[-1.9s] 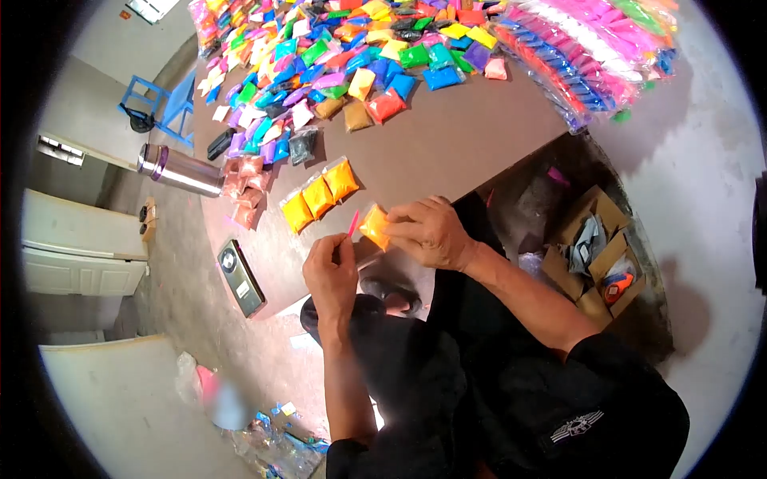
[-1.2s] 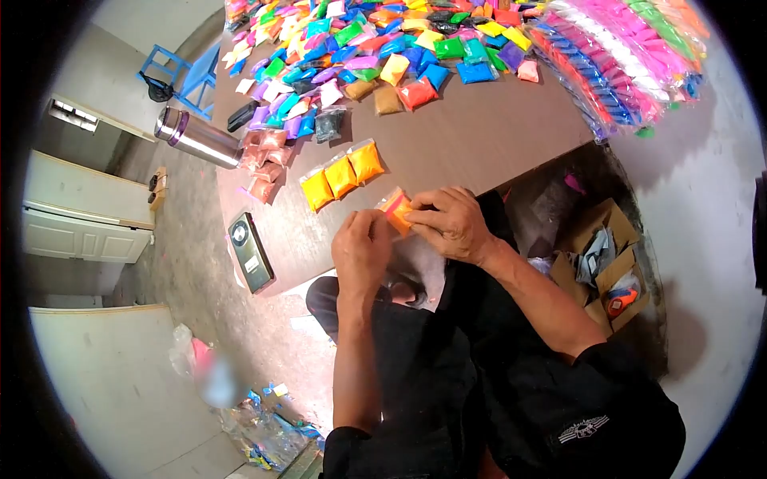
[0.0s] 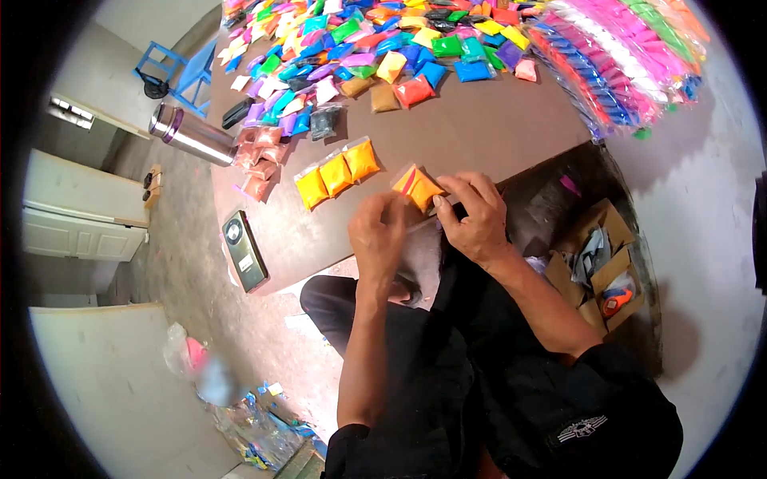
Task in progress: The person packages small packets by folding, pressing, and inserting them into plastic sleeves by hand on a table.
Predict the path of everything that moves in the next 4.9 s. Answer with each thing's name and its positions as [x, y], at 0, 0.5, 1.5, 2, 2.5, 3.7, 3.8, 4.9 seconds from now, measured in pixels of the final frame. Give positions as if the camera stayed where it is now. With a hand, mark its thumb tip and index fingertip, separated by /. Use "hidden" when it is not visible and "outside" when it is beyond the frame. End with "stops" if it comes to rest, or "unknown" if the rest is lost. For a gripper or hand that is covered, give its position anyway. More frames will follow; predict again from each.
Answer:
pink plastic sculpting tool: [409, 183] [390, 179] [402, 175] [401, 183] [388, 186] [403, 171] [417, 172] [409, 176]
left hand: [398, 198]/[393, 196] [381, 189]/[376, 188] [390, 183]/[388, 183] [388, 196]/[384, 193] [380, 199]/[376, 198] [392, 182]/[389, 181] [401, 181]/[398, 180] [397, 190]/[394, 189]
right hand: [442, 199]/[443, 181] [432, 203]/[431, 193] stops

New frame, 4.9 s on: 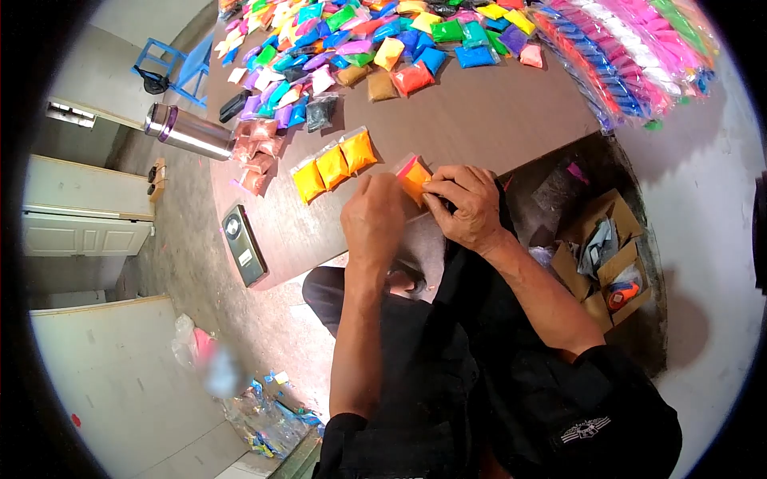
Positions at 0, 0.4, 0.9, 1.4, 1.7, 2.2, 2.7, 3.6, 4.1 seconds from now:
pink plastic sculpting tool: [406, 168] [398, 171] [400, 175] [386, 174] [406, 170] [409, 166] [398, 160] [402, 188] [388, 189]
left hand: [394, 183]/[391, 182] [383, 187]/[379, 184] [390, 190]/[385, 187] [375, 189]/[375, 188] [395, 187]/[392, 186] [395, 182]/[392, 180] [389, 173]/[384, 171] [391, 206]/[387, 208] [383, 207]/[379, 209]
right hand: [430, 195]/[432, 188] [430, 196]/[431, 189] [430, 196]/[431, 188] [430, 197]/[432, 189] [431, 196]/[432, 188] [430, 197]/[432, 189] [431, 195]/[432, 188] [420, 177]/[416, 169] [418, 177]/[424, 175]

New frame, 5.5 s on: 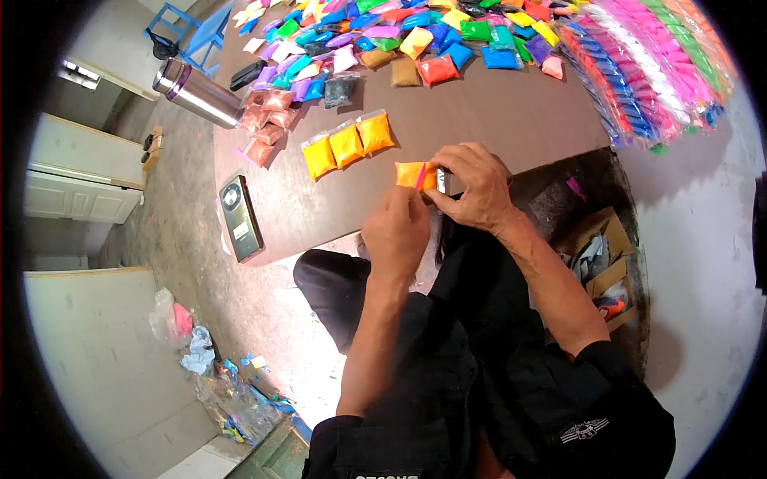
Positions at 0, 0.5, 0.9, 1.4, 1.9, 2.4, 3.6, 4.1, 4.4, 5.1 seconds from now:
orange clay packet: [415, 176] [414, 178] [414, 178] [415, 178] [416, 178] [413, 178] [430, 194] [427, 167] [432, 162] [370, 146]
pink plastic sculpting tool: [421, 178] [421, 180] [399, 179] [401, 177] [396, 161] [387, 169] [406, 185] [304, 187] [295, 187] [285, 188]
left hand: [415, 195]/[408, 196] [417, 196]/[412, 201] [395, 198]/[391, 198] [394, 193]/[390, 196] [390, 173]/[386, 174] [378, 179]/[374, 180] [397, 196]/[394, 200] [307, 202]/[304, 203] [296, 200]/[293, 201] [287, 204]/[286, 203]
right hand: [433, 188]/[438, 162] [429, 191]/[439, 166] [428, 192]/[441, 167] [426, 193]/[440, 167] [425, 196]/[442, 169] [429, 193]/[441, 169] [449, 185]/[462, 199] [446, 164]/[449, 160] [450, 159]/[444, 147] [369, 170]/[367, 143]

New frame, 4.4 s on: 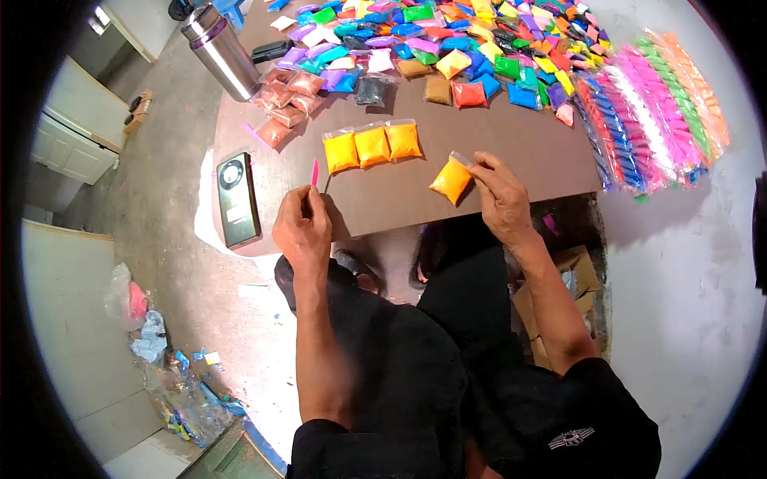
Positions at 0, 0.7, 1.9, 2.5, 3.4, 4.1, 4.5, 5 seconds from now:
orange clay packet: [452, 180] [401, 152] [341, 150] stops
orange clay packet: hidden hidden hidden hidden hidden [421, 20] [464, 81] [466, 130]
green clay packet: [418, 13] [418, 13] [418, 13] [418, 13] [439, 28] stops
right hand: [476, 179]/[474, 167] [405, 175]/[410, 147] [342, 161]/[343, 132] [397, 35]/[389, 30] [464, 29]/[464, 26] [425, 23]/[427, 12] [464, 83]/[463, 72] [462, 131]/[458, 125]

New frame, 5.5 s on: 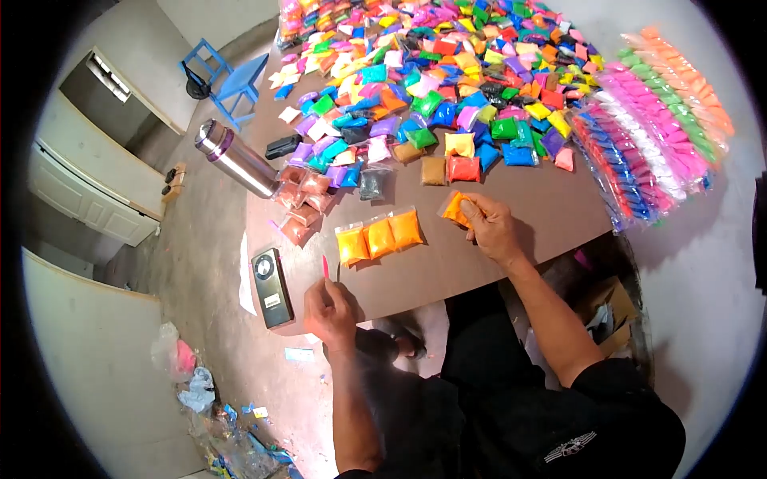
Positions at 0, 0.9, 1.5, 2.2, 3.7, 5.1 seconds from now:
orange clay packet: [458, 210] [456, 209] [460, 242] [407, 362] [413, 360] [417, 368]
left hand: [327, 282]/[323, 281] [323, 282]/[316, 278] [353, 313]/[342, 305] [391, 358]/[401, 356] [411, 364]/[414, 362] [406, 365]/[410, 363]
right hand: [462, 203]/[455, 200] [460, 203]/[455, 199] [467, 245]/[464, 235] [410, 359]/[408, 347] [420, 357]/[414, 351] [415, 364]/[412, 361]

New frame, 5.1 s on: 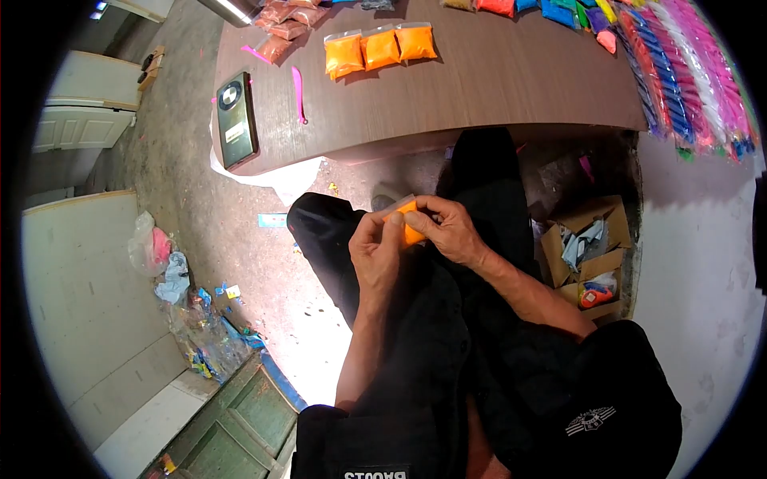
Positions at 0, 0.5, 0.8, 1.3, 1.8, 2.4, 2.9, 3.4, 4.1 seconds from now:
orange clay packet: [410, 223] [406, 219] [409, 214] [408, 210] [403, 209] [410, 222] [416, 229] [417, 234] [407, 243]
left hand: [397, 215]/[402, 214] [402, 220]/[404, 217] [412, 224]/[412, 222] [414, 226]/[413, 217] [406, 219]/[402, 212] [402, 222]/[402, 217] [401, 219]/[403, 220] [409, 223]/[412, 220] [393, 236]/[396, 232]
right hand: [408, 216]/[404, 214] [412, 214]/[405, 209] [414, 210]/[407, 204] [417, 208]/[408, 200] [415, 216]/[406, 202] [413, 216]/[405, 213] [413, 218]/[408, 216] [416, 214]/[412, 216] [405, 233]/[398, 225]

